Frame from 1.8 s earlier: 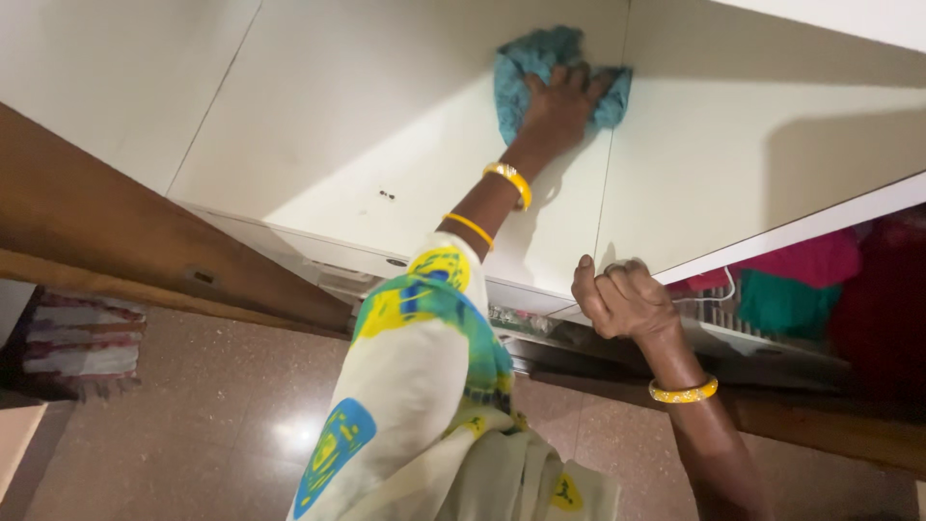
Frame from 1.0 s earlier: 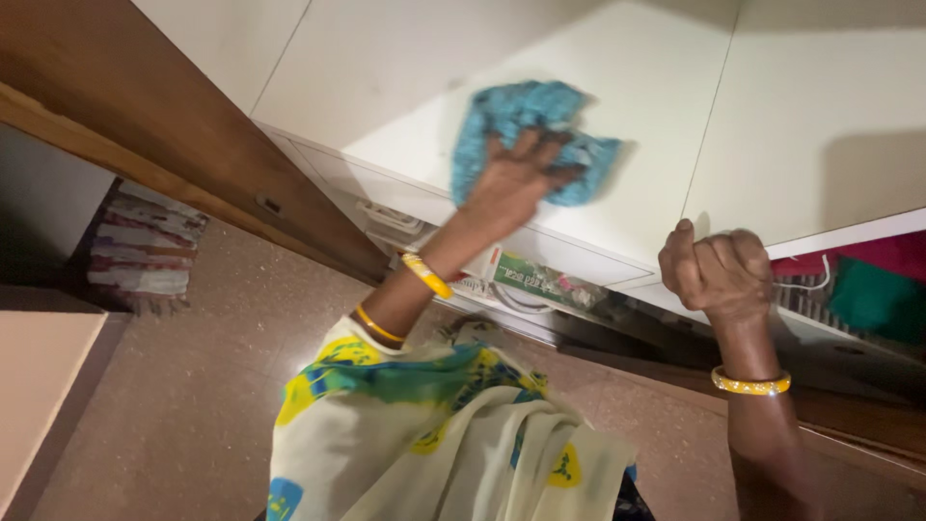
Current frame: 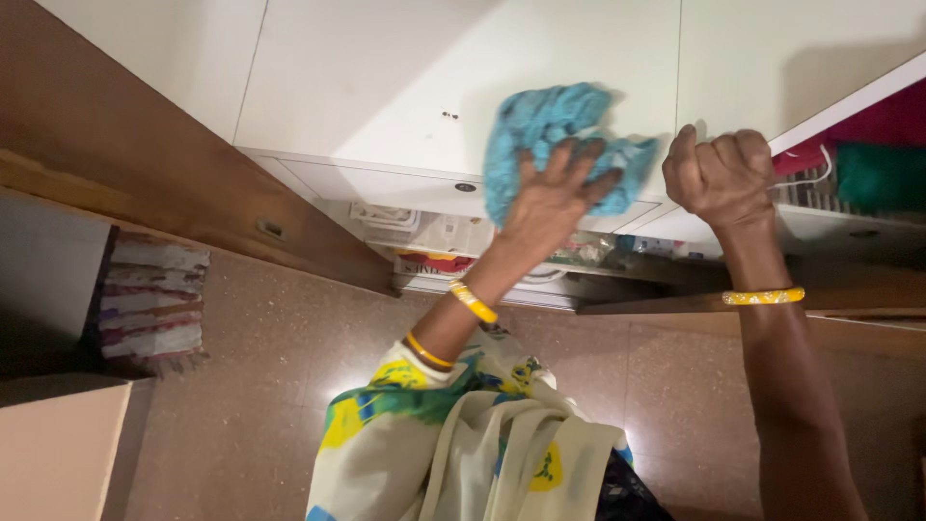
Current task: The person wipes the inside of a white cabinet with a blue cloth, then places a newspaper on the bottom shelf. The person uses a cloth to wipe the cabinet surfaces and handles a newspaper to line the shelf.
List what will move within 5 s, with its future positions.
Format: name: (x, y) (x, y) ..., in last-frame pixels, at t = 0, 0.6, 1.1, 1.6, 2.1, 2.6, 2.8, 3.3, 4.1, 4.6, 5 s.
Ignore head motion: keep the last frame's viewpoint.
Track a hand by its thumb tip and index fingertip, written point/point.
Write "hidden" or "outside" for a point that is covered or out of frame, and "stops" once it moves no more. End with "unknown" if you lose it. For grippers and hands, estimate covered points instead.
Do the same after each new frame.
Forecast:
blue cloth: (561, 149) (317, 138) (517, 80) (524, 103) (514, 106) (454, 90) (391, 70) (489, 20) outside outside (351, 54)
left hand: (568, 193)/(612, 170) (348, 157)/(360, 117) (576, 128)/(564, 62) (458, 81)/(424, 23) (540, 145)/(525, 73) (362, 117)/(315, 71) (349, 113)/(325, 66) (354, 104)/(340, 81) (362, 84)/(313, 56) (347, 82)/(284, 48) (329, 88)/(258, 62)
right hand: (688, 140)/(687, 135) (698, 125)/(696, 123) (693, 131)/(692, 136) (555, 101)/(576, 75) (530, 90)/(540, 64) (412, 110)/(402, 53) (351, 96)/(335, 41) (475, 51)/(468, 10) outside outside (347, 107)/(308, 69)

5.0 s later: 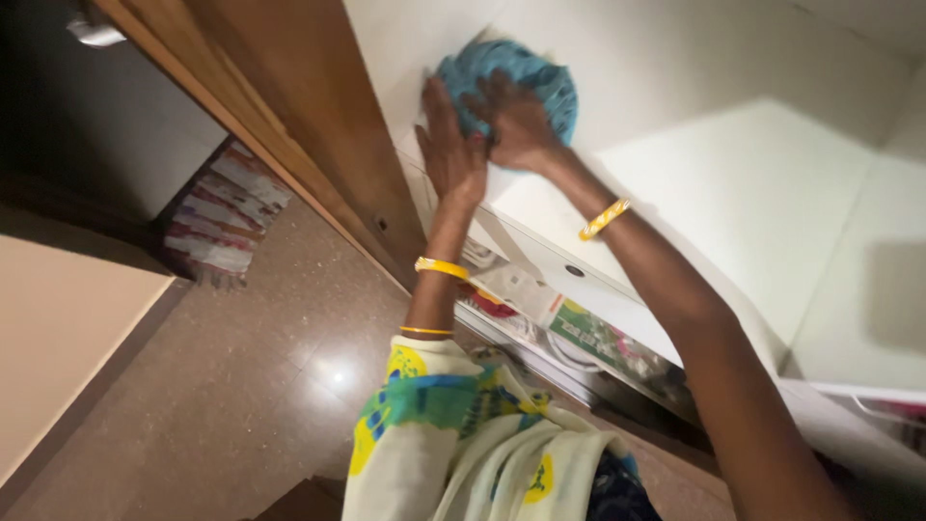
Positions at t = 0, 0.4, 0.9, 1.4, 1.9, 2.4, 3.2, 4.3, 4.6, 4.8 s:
blue cloth: (509, 98) (629, 225) (621, 238) (616, 148) (818, 69) outside (530, 82) (673, 295) (529, 212) (486, 208)
left hand: (484, 123)/(437, 79) (490, 149)/(462, 105) (488, 145)/(465, 100) (496, 147)/(469, 108) (502, 144)/(474, 100) (504, 142)/(478, 94) (509, 134)/(454, 88) (439, 204)/(445, 171) (392, 206)/(394, 171) (397, 183)/(411, 154)
right hand: (483, 139)/(467, 95) (599, 266)/(593, 219) (571, 275)/(579, 228) (595, 177)/(593, 145) (764, 54)/(791, 57) outside (494, 117)/(491, 66) (621, 332)/(617, 298) (504, 247)/(490, 224) (473, 236)/(459, 218)

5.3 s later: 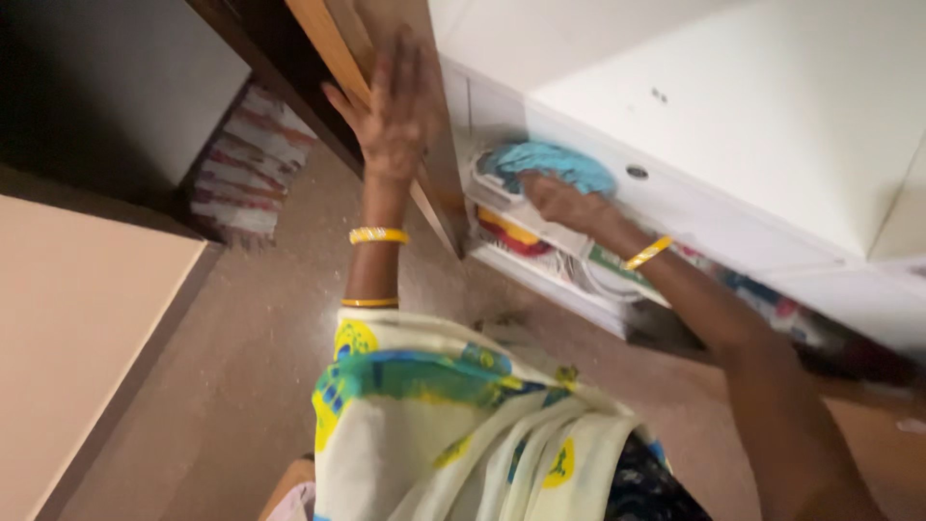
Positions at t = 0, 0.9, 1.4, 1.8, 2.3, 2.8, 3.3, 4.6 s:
blue cloth: (547, 168) (680, 236) (611, 186) (725, 230) (550, 177) (717, 229) (676, 246) (520, 84)
left hand: (408, 83)/(417, 47) (349, 80)/(321, 51) (519, 121)/(491, 53) (533, 132)/(532, 54) (539, 130)/(536, 56) (537, 133)/(520, 55) (538, 128)/(530, 55) (492, 184)/(451, 156)
right hand: (547, 193)/(530, 175) (666, 275)/(641, 239) (611, 213)/(584, 184) (695, 263)/(680, 236) (535, 201)/(520, 183) (726, 258)/(702, 226) (683, 269)/(663, 245) (495, 123)/(482, 89)

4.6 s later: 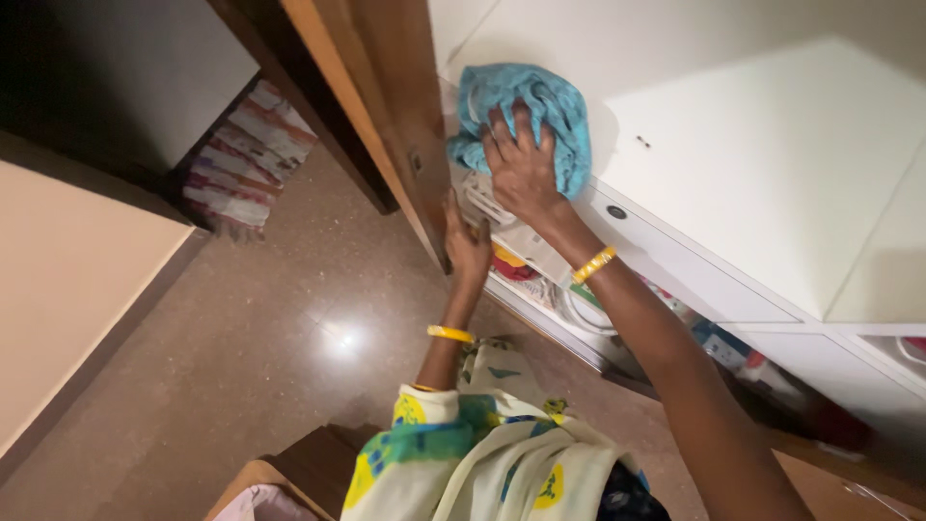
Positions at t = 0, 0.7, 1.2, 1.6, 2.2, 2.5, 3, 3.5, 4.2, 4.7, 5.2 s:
blue cloth: (524, 127) (550, 210) (672, 282) (633, 294) (771, 211) (770, 124) outside outside (792, 127) (828, 138) (911, 47)
left hand: (486, 218)/(449, 187) (493, 215)/(468, 184) (636, 168)/(642, 138) (629, 172)/(636, 143) (633, 167)/(641, 138) (635, 170)/(644, 139) (654, 180)/(657, 144) (661, 187)/(660, 149) (658, 187)/(665, 152) (612, 133)/(588, 86) (600, 133)/(567, 73)
right hand: (495, 161)/(486, 128) (538, 241)/(525, 220) (660, 309)/(642, 289) (617, 314)/(611, 302) (727, 228)/(755, 189) (727, 128)/(751, 94) outside (508, 29)/outside (756, 134)/(768, 102) (782, 132)/(814, 102) (855, 48)/(877, 50)

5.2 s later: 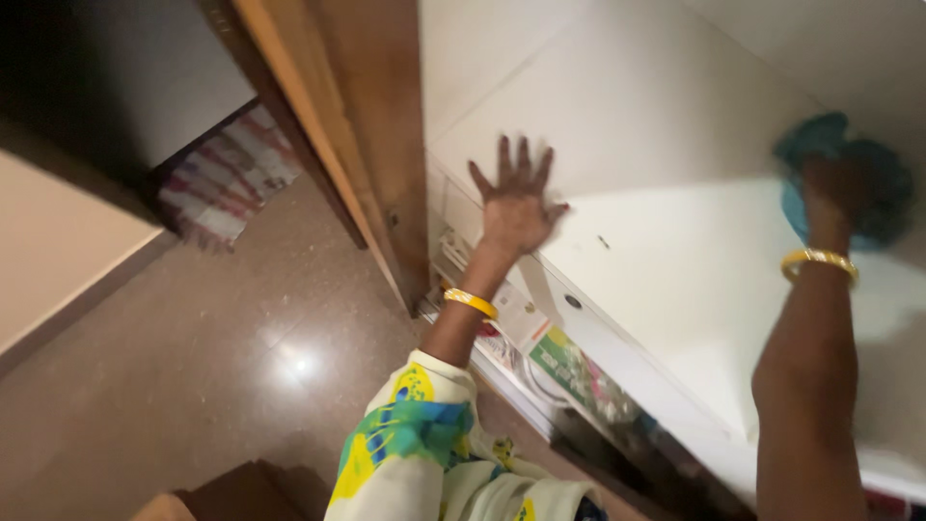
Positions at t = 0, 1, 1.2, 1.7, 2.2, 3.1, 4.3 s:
blue cloth: (843, 181) (633, 23) (605, 41) (505, 150) (446, 352) (379, 449) (363, 490)
left hand: (569, 206)/(547, 148) (579, 195)/(556, 141) (574, 190)/(552, 137) (531, 268)/(483, 226) (435, 358)/(415, 328) (408, 426)/(402, 391) (384, 456)/(370, 432)
right hand: (799, 172)/(817, 177) (599, 35)/(615, 16) (573, 52)/(588, 20) (488, 173)/(478, 132) (483, 327)/(469, 298) (412, 437)/(401, 426) (402, 491)/(398, 479)

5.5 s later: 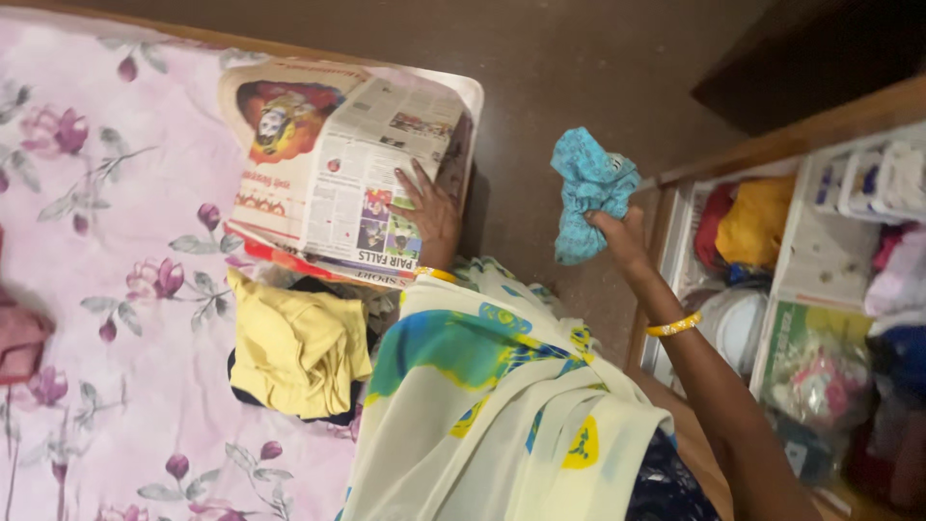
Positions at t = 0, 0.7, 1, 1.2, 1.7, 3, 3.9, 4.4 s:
blue cloth: (590, 191) (710, 258) (803, 289) (832, 303) (894, 291) (894, 291) (894, 291) hidden
folded newspaper sheet: (342, 171) outside outside outside outside outside outside outside
left hand: (442, 193)/(429, 182) (661, 206)/(653, 165) (759, 215)/(777, 164) (778, 221)/(810, 171) (807, 208)/(831, 151) (817, 100)/(905, 51) (781, 79)/(738, 21) outside
right hand: (592, 216)/(585, 210) (694, 274)/(696, 263) (782, 298)/(786, 290) (815, 308)/(823, 302) (817, 257)/(845, 253) outside outside outside

